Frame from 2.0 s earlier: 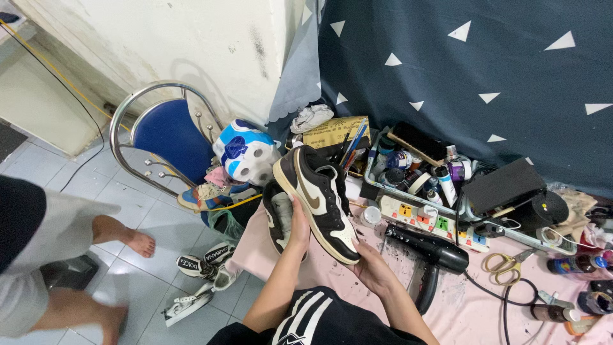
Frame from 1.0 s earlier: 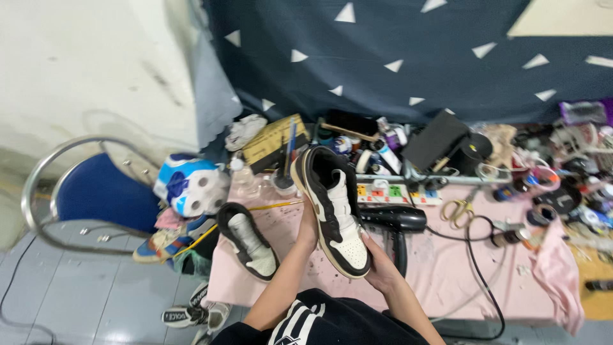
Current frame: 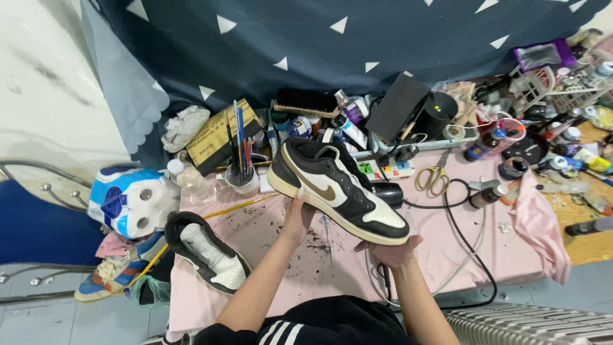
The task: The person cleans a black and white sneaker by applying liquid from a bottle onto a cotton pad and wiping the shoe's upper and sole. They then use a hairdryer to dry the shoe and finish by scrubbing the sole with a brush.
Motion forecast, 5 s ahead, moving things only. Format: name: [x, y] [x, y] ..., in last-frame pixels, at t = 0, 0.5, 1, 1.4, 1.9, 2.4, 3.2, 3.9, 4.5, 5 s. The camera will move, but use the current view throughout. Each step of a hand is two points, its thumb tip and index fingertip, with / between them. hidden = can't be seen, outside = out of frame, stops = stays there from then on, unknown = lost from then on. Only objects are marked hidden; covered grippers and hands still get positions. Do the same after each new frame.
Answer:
black and white sneaker with brown swoosh: [335, 190] [314, 209] [285, 212] [268, 211] [267, 210] [260, 212] [258, 215] [255, 214] [251, 216] [259, 215]
black hairdryer: [387, 195] [387, 195] [387, 195] [387, 195] [387, 195] [368, 195] [391, 196] stops
thin silver paintbrush: [328, 240] [328, 240] [328, 240] [319, 234] [331, 230] [366, 238] [375, 244] [319, 219] [273, 198] [273, 198]
left hand: [301, 190]/[311, 181] [293, 220]/[288, 208] [265, 230]/[259, 218] [253, 233]/[237, 228] [248, 231]/[239, 223] [240, 234]/[240, 223] [237, 236]/[239, 223] [229, 241]/[238, 224] [225, 243]/[230, 226] [234, 239]/[237, 225]
right hand: [420, 237]/[373, 211] [356, 233]/[339, 215] [342, 225]/[339, 222] [324, 243]/[327, 227] [346, 239]/[339, 231] [354, 233]/[370, 232] [382, 218]/[394, 222] [291, 186]/[299, 183] [284, 219]/[288, 200] [290, 235]/[296, 203]

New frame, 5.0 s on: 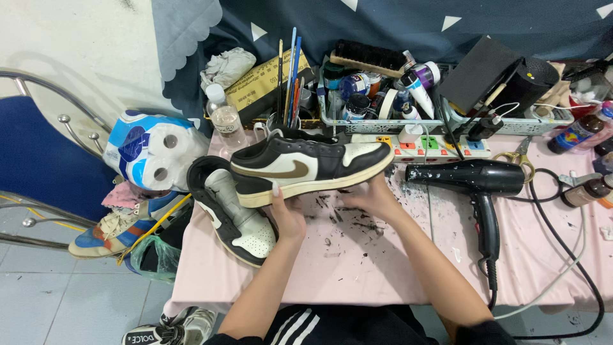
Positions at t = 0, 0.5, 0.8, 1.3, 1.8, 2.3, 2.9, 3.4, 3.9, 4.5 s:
black and white sneaker with brown swoosh: [308, 168] [383, 193] [378, 212] [371, 219] [374, 218] [378, 220] [377, 217] [378, 220] [377, 220] [368, 229]
small white sponge pad: hidden [315, 141] [315, 141] [315, 141] [315, 141] hidden hidden hidden [310, 135] [256, 151]
left hand: [275, 189]/[278, 178] [324, 213]/[317, 197] [345, 239]/[325, 209] [354, 244]/[338, 240] [322, 168]/[318, 163] [315, 137]/[314, 135] [317, 134]/[314, 129] [315, 131]/[317, 131] [311, 141]/[300, 127] [255, 154]/[247, 140]
right hand: [343, 201]/[357, 159] [444, 202]/[449, 187] [435, 170]/[434, 167] [398, 160]/[405, 154] [409, 166]/[409, 154] [415, 167]/[414, 156] [415, 166]/[414, 154] [413, 166]/[412, 154] [402, 162]/[417, 144] [273, 137]/[271, 111]

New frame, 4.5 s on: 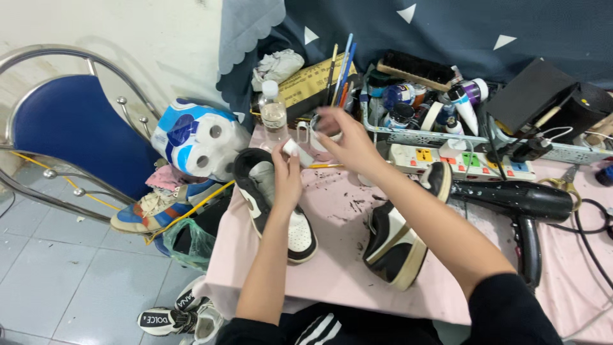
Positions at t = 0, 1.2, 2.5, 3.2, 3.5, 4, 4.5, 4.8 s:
clear plastic bottle: [274, 117] [348, 182] [366, 224] [344, 214] [345, 212] [365, 218] [402, 216] [397, 220]
white bottle cap: [270, 88] [365, 153] [402, 174] [459, 219] [442, 237] [444, 240] hidden hidden
small white sponge pad: [296, 151] [325, 160] hidden [338, 185] [335, 184] [346, 185] [339, 198] [351, 218]
left hand: [295, 155]/[288, 140] [362, 200]/[338, 161] [369, 256]/[382, 203] [358, 244]/[345, 189] [359, 237]/[344, 191] [381, 242]/[359, 190] [339, 209]/[322, 181] [340, 206]/[355, 191]
right hand: [319, 139]/[320, 115] [356, 156]/[380, 159] [390, 191]/[404, 197] [457, 231]/[467, 211] [439, 245]/[446, 226] [355, 265]/[377, 201] [395, 247]/[402, 191] [397, 248]/[396, 196]

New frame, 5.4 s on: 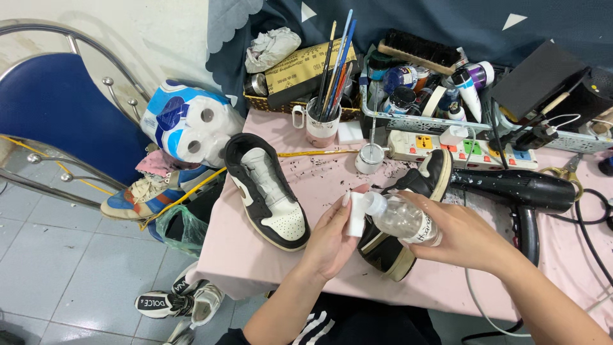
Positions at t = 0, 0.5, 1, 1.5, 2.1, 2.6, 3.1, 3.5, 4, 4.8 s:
clear plastic bottle: [404, 219] [403, 215] [403, 212] [402, 209] stops
right hand: [408, 248]/[396, 188] [410, 243]/[394, 185] [410, 239]/[395, 182] [411, 237]/[395, 178] [413, 236]/[394, 177] [413, 234]/[392, 175] [413, 233]/[392, 175] stops

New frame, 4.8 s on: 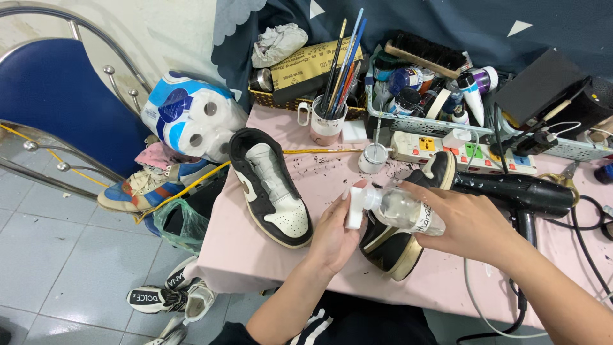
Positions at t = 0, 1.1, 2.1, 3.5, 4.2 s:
black and white sneaker with brown swoosh: [397, 240] [397, 240] [397, 240] [428, 216] [422, 211]
clear plastic bottle: [405, 211] [421, 178] [340, 146] stops
small white sponge pad: [355, 208] [343, 201] [333, 197] [426, 234] [405, 244]
left hand: [346, 195]/[363, 184] [334, 190]/[345, 177] [321, 186]/[328, 171] [400, 222]/[388, 189] [398, 218]/[387, 185]
right hand: [416, 238]/[398, 180] [406, 199]/[415, 148] [367, 165]/[377, 140] [440, 246]/[429, 229] [422, 256]/[405, 237]

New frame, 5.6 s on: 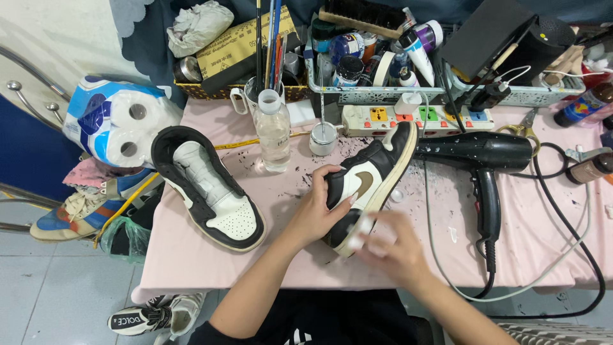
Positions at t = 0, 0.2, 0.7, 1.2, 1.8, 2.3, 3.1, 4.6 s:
small white sponge pad: [361, 233] [370, 221] [353, 245] [359, 240] [387, 193] [397, 204] [384, 196] [393, 186]
right hand: [359, 245]/[361, 234] [367, 237]/[368, 222] [354, 260]/[354, 246] [360, 260]/[362, 245] [385, 205]/[390, 191] [405, 203]/[401, 191] [392, 212]/[384, 198] [398, 200]/[396, 191]

